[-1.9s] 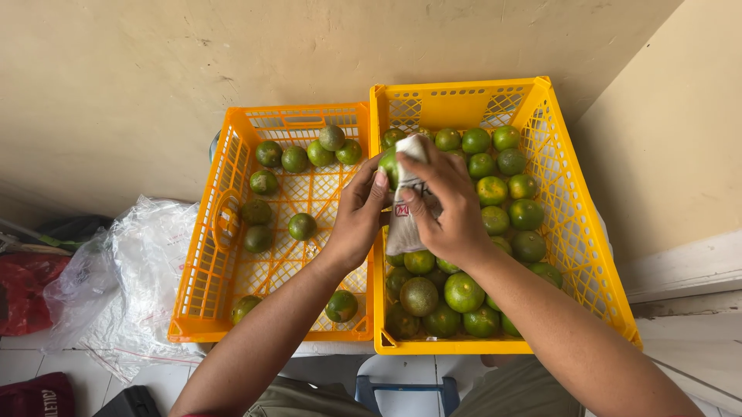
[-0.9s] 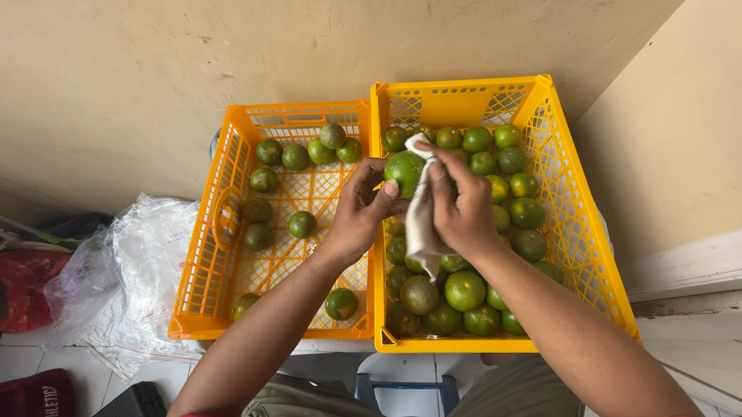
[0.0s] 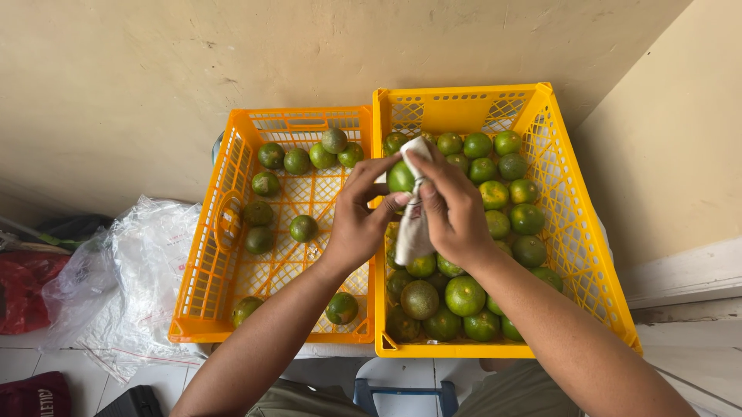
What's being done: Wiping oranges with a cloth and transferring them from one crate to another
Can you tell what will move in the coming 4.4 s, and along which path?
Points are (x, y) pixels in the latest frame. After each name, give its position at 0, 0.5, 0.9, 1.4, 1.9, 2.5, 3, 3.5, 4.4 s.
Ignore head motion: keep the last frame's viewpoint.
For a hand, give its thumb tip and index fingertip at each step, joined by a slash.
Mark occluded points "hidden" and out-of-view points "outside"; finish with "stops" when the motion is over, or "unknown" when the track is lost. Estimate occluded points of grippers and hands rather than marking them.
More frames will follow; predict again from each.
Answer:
white printed cloth: (412, 214) (408, 216) (415, 193) (407, 206) (407, 210) (423, 187) (461, 128) (381, 182) (383, 192)
green orange: (402, 178) (398, 181) (399, 169) (395, 185) (394, 181) (396, 164) (292, 130) (337, 148) (407, 173)
left hand: (401, 189)/(396, 152) (400, 188)/(400, 158) (399, 188)/(396, 148) (378, 176)/(397, 162) (389, 177)/(395, 160) (385, 175)/(388, 139) (289, 144)/(263, 123) (330, 160)/(321, 141) (398, 185)/(394, 156)
right hand: (430, 182)/(406, 152) (419, 188)/(401, 152) (415, 191)/(404, 151) (405, 198)/(391, 156) (410, 188)/(403, 152) (408, 189)/(412, 139) (500, 129)/(498, 110) (386, 196)/(378, 163) (413, 174)/(403, 152)

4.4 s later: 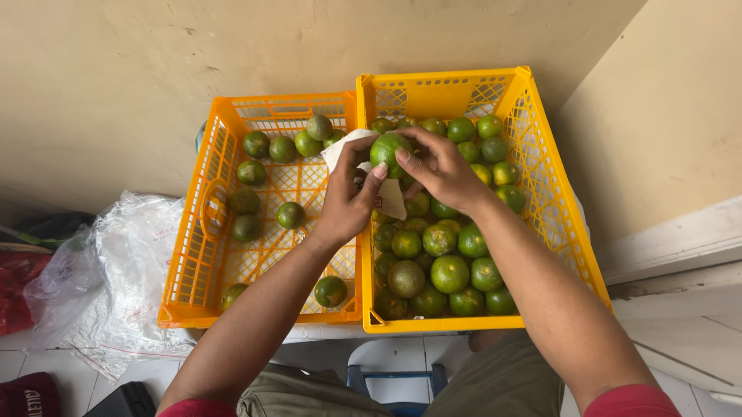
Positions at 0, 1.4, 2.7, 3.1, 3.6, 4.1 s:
green orange: (391, 154) (499, 237) (513, 229) stops
green orange: (290, 214) (290, 214) (290, 214) (285, 215) (273, 209) (247, 199)
left hand: (382, 166)/(378, 137) (479, 257)/(487, 229) (256, 218)/(260, 197) (255, 239)/(255, 211) (282, 237)/(267, 196) (271, 223)/(238, 182)
right hand: (397, 154)/(386, 134) (510, 238)/(502, 219) (283, 225)/(273, 201) (296, 231)/(273, 199) (262, 212)/(274, 197) (251, 164)/(255, 166)

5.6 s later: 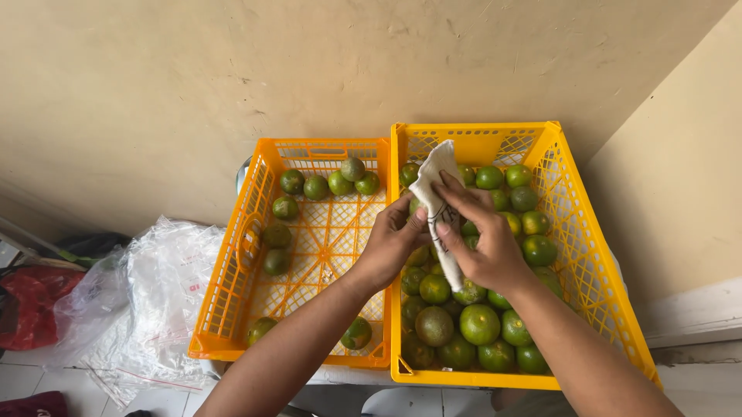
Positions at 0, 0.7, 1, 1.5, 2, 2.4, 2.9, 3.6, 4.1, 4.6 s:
white printed cloth: (438, 206) (436, 217) (444, 231) (438, 235) (441, 231) (439, 234) (442, 234) (443, 235) (433, 230) (430, 230)
green orange: (420, 208) (430, 204) (435, 210) (428, 208) (428, 210) (427, 207) (427, 207) (429, 204) (422, 202) (417, 201)
left hand: (427, 205)/(432, 188) (423, 212)/(424, 208) (438, 227)/(425, 213) (421, 214)/(417, 208) (430, 223)/(418, 209) (430, 219)/(421, 210) (425, 218)/(415, 211) (422, 210)/(420, 195) (427, 214)/(421, 184) (411, 201)/(418, 183)
right hand: (441, 224)/(435, 180) (439, 223)/(442, 180) (452, 213)/(439, 180) (441, 222)/(435, 182) (459, 218)/(441, 181) (446, 220)/(439, 179) (447, 219)/(441, 183) (450, 212)/(444, 185) (434, 220)/(434, 187) (427, 222)/(423, 190)

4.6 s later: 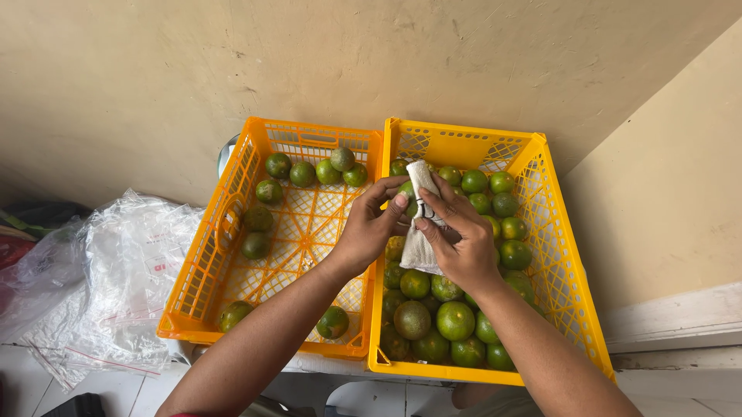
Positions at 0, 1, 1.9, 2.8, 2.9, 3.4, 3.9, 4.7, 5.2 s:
white printed cloth: (421, 226) (424, 223) (432, 235) (430, 236) (434, 235) (430, 237) (423, 223) (435, 240) (432, 241)
green orange: (409, 197) (412, 194) (420, 198) (421, 199) (421, 200) (424, 202) (411, 200) (423, 206) (421, 205)
left hand: (404, 196)/(411, 179) (415, 205)/(414, 172) (409, 202)/(417, 175) (417, 212)/(420, 176) (415, 212)/(417, 176) (415, 214)/(418, 181) (414, 207)/(415, 177) (425, 220)/(429, 185) (424, 219)/(424, 184)
right hand: (420, 218)/(420, 186) (426, 215)/(431, 185) (451, 203)/(441, 177) (437, 212)/(440, 180) (446, 209)/(441, 184) (441, 213)/(439, 180) (422, 219)/(424, 189) (454, 205)/(436, 177) (451, 204)/(434, 177)

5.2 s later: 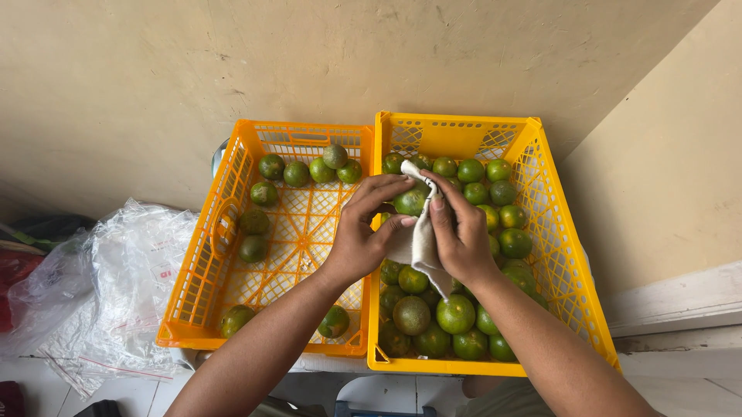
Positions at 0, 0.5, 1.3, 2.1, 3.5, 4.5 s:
left hand: (413, 213)/(411, 177) (409, 211)/(411, 174) (399, 195)/(404, 166) (398, 196)/(403, 166) (404, 208)/(406, 172) (400, 205)/(404, 170)
right hand: (439, 196)/(421, 170) (432, 201)/(420, 168) (420, 206)/(419, 170) (423, 208)/(420, 171) stops

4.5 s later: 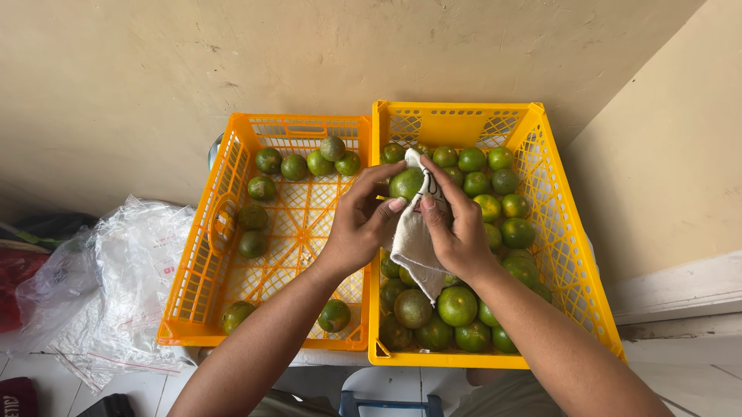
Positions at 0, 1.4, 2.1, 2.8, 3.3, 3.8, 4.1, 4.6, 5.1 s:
white printed cloth: (414, 229) (410, 230) (407, 232) (410, 227) (407, 231) (404, 231) (413, 233) (410, 232) (443, 194)
green orange: (407, 185) (405, 186) (404, 190) (396, 187) (396, 191) (394, 193) (407, 187) (404, 185) (346, 148)
left hand: (398, 197)/(401, 162) (390, 189)/(390, 163) (404, 199)/(409, 166) (383, 183)/(388, 164) (386, 184)/(393, 168) (375, 177)/(388, 165) (406, 204)/(410, 168) (407, 198)/(407, 165) (347, 156)/(333, 137)
right hand: (427, 200)/(421, 159) (421, 206)/(421, 162) (414, 210)/(412, 168) (413, 207)/(406, 173) (408, 211)/(402, 172) (404, 212)/(400, 172) (427, 200)/(420, 158) (416, 202)/(424, 165) (459, 165)/(470, 143)

